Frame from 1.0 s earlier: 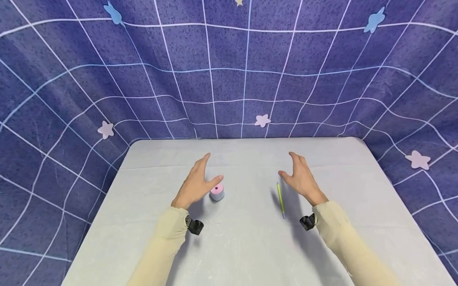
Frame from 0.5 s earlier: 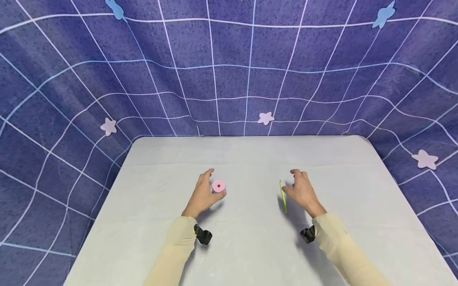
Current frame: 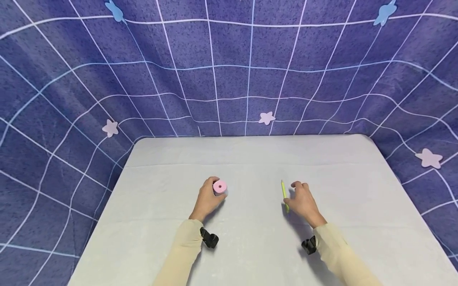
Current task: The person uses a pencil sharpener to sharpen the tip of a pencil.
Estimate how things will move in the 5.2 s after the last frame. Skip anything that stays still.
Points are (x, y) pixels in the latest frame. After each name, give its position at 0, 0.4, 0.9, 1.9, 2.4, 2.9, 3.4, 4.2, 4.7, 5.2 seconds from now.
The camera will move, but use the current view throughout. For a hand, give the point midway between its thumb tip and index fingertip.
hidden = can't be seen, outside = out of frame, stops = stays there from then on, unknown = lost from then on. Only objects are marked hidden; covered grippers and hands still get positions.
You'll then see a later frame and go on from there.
blue pencil sharpener with pink lid: (220, 188) (220, 189) (219, 188) (218, 184) (230, 174) (236, 176) (239, 178) (237, 177) (239, 182) (229, 172)
yellow-green pencil: (285, 196) (285, 196) (285, 195) (286, 190) (268, 174) (260, 173) (259, 177) (258, 175) (259, 181) (252, 171)
left hand: (217, 186) (217, 188) (216, 187) (215, 183) (224, 173) (232, 174) (237, 175) (237, 176) (237, 180) (230, 171)
right hand: (284, 192) (283, 199) (282, 201) (285, 194) (270, 176) (258, 173) (257, 174) (257, 173) (253, 183) (251, 173)

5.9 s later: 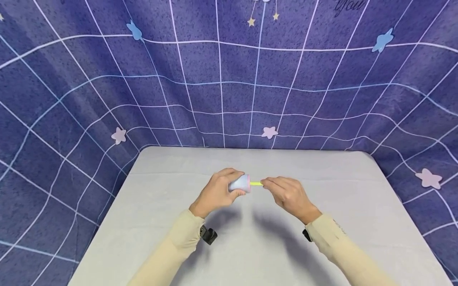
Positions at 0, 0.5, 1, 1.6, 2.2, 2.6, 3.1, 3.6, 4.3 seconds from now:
blue pencil sharpener with pink lid: (240, 184) (242, 184) (238, 189) (242, 194) (239, 190) (236, 196) (243, 197) (242, 190) (240, 192)
yellow-green pencil: (260, 184) (261, 184) (256, 189) (261, 195) (258, 192) (255, 194) (262, 197) (261, 190) (257, 193)
left hand: (241, 184) (239, 183) (239, 187) (242, 195) (240, 188) (237, 192) (243, 198) (242, 188) (242, 190)
right hand: (258, 183) (253, 187) (256, 186) (252, 199) (258, 190) (255, 192) (253, 200) (260, 189) (258, 190)

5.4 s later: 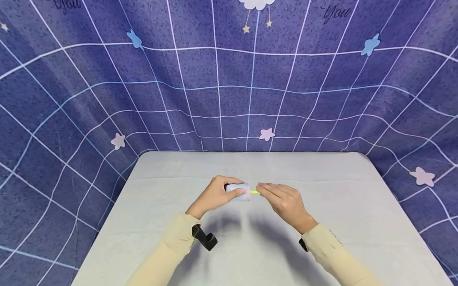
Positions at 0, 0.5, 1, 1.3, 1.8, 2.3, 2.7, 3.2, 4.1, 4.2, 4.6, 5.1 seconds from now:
blue pencil sharpener with pink lid: (239, 191) (242, 192) (242, 191) (239, 190) (241, 190) (247, 195) (238, 190) (239, 197) (241, 195) (239, 194) (239, 196) (244, 200)
left hand: (240, 188) (244, 193) (244, 191) (241, 187) (244, 189) (244, 196) (241, 189) (242, 192) (242, 195) (241, 193) (241, 192) (245, 201)
right hand: (255, 190) (253, 194) (253, 191) (253, 190) (253, 191) (251, 198) (253, 190) (254, 192) (250, 196) (250, 196) (253, 193) (251, 200)

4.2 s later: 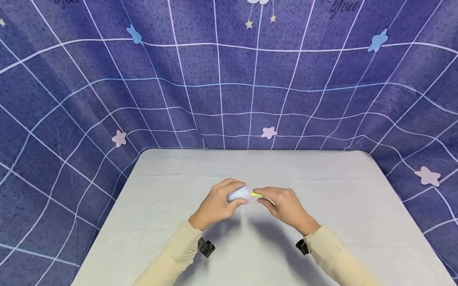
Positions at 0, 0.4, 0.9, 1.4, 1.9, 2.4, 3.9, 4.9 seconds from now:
blue pencil sharpener with pink lid: (240, 194) (240, 196) (244, 201) (242, 200) (237, 203) (238, 203) (240, 201) (246, 214)
yellow-green pencil: (259, 195) (254, 196) (261, 201) (260, 201) (253, 200) (254, 203) (255, 201) (264, 213)
left hand: (242, 193) (242, 192) (246, 201) (244, 199) (239, 197) (241, 201) (243, 203) (247, 212)
right hand: (251, 196) (254, 193) (253, 201) (254, 200) (254, 197) (254, 201) (255, 199) (255, 213)

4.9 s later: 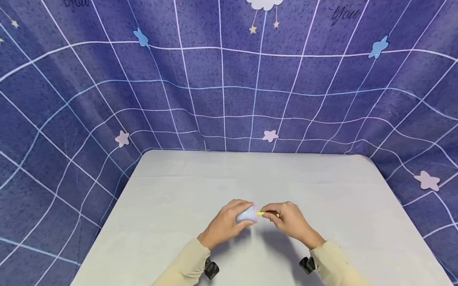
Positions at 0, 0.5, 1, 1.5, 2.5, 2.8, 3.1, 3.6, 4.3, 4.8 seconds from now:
blue pencil sharpener with pink lid: (248, 214) (242, 209) (240, 205) (245, 201) (237, 202) (244, 202) (247, 206) (243, 197) (236, 206) (242, 202)
yellow-green pencil: (265, 214) (258, 208) (256, 206) (263, 201) (254, 200) (262, 203) (264, 205) (263, 199) (253, 203) (260, 203)
left hand: (249, 213) (244, 204) (244, 203) (247, 202) (239, 195) (244, 202) (246, 205) (244, 197) (238, 200) (244, 203)
right hand: (256, 214) (257, 206) (256, 204) (256, 203) (255, 197) (253, 206) (254, 207) (256, 199) (254, 200) (253, 206)

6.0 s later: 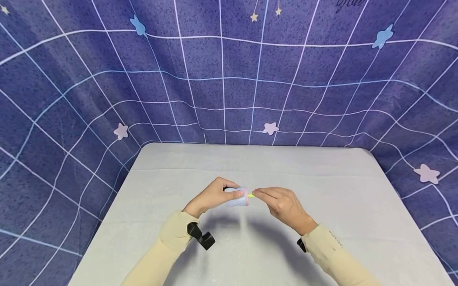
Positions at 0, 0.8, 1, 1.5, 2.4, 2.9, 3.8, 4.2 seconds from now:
blue pencil sharpener with pink lid: (237, 197) (245, 195) (241, 191) (237, 193) (248, 200) (240, 192) (246, 202) (242, 196)
yellow-green pencil: (253, 195) (263, 196) (262, 192) (258, 193) (265, 200) (261, 194) (264, 202) (261, 198)
left hand: (240, 193) (246, 196) (244, 191) (241, 190) (248, 201) (243, 190) (247, 202) (246, 195)
right hand: (255, 193) (254, 198) (256, 193) (257, 190) (257, 203) (255, 192) (256, 204) (255, 198)

